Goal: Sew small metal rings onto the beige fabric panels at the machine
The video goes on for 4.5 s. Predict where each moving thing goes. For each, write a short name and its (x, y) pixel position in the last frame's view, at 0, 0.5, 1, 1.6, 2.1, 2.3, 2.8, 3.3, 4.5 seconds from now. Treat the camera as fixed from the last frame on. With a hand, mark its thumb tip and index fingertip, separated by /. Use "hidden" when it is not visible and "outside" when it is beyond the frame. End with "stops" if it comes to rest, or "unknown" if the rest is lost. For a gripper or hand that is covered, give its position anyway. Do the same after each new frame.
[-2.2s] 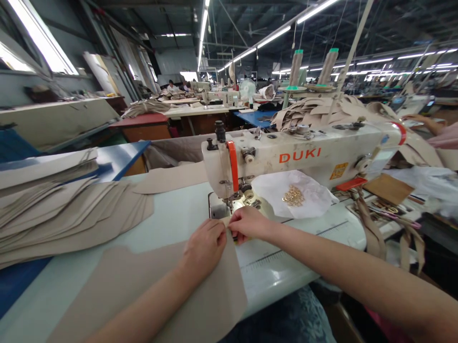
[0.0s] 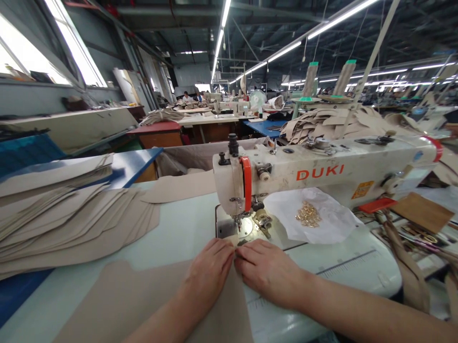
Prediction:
beige fabric panel: (165, 305) (165, 306) (181, 273) (181, 270) (181, 271) (178, 277) (177, 280) (175, 277) (171, 280)
left hand: (234, 252)/(238, 257) (232, 252)/(239, 254) (238, 232)/(242, 232) (238, 230)/(243, 230) (235, 229)/(241, 230) (235, 232)/(241, 230) (235, 233)/(240, 229) stops
right hand: (239, 272)/(238, 267) (240, 270)/(238, 265) (243, 248)/(240, 244) (243, 244)/(241, 243) (243, 244)/(240, 241) (243, 250)/(241, 247) stops

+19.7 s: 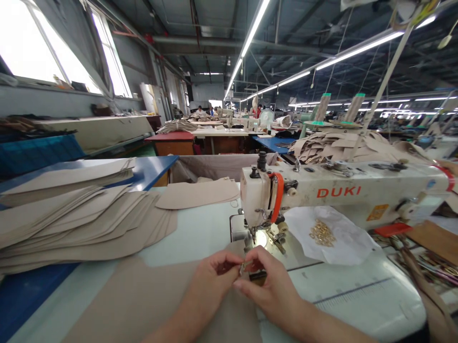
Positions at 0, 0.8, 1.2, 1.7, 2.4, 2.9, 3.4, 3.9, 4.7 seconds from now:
beige fabric panel: (168, 303) (168, 303) (168, 303) (168, 303) (168, 303) (169, 310) (171, 325) (176, 325) (178, 303)
small gold metal ring: (242, 269) (244, 265) (246, 264) (242, 269) (239, 269) (235, 261) hidden hidden hidden
small beige fabric tab: (243, 267) (245, 264) (247, 263) (246, 267) (245, 269) (241, 260) (244, 256) hidden hidden
left hand: (241, 270)/(243, 268) (241, 268)/(239, 258) (248, 270)/(246, 268) (243, 270)/(243, 272) (240, 274)/(240, 266) (228, 274)/(234, 249) (241, 264)/(245, 273) stops
right hand: (242, 282)/(246, 271) (250, 266)/(252, 274) (250, 266)/(252, 276) (249, 270)/(249, 270) (254, 275)/(252, 282) (248, 264)/(249, 267) (248, 264)/(249, 266) (261, 272)/(258, 279) (248, 297)/(249, 296)

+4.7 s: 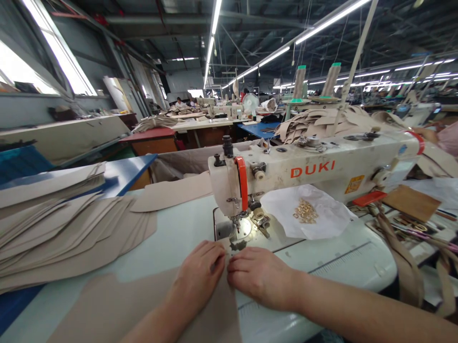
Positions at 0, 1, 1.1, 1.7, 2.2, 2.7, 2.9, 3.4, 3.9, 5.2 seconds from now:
beige fabric panel: (150, 310) (156, 303) (155, 305) (150, 316) (166, 293) (176, 272) (178, 268) (179, 273) (176, 282) (182, 269)
left hand: (222, 254)/(227, 261) (224, 253)/(229, 258) (224, 253)/(228, 259) (222, 255)/(229, 259) (230, 245)/(238, 245) (236, 230)/(241, 231) (237, 229)/(240, 231) (235, 228)/(239, 230) (233, 238)/(237, 232) (232, 235)/(237, 228)
right hand: (232, 287)/(234, 285) (231, 287)/(234, 286) (231, 285)/(233, 285) (231, 275)/(230, 272) (240, 262)/(240, 260) (243, 246)/(242, 244) (243, 244)/(242, 242) (243, 245)/(241, 243) (243, 255)/(242, 252) unknown

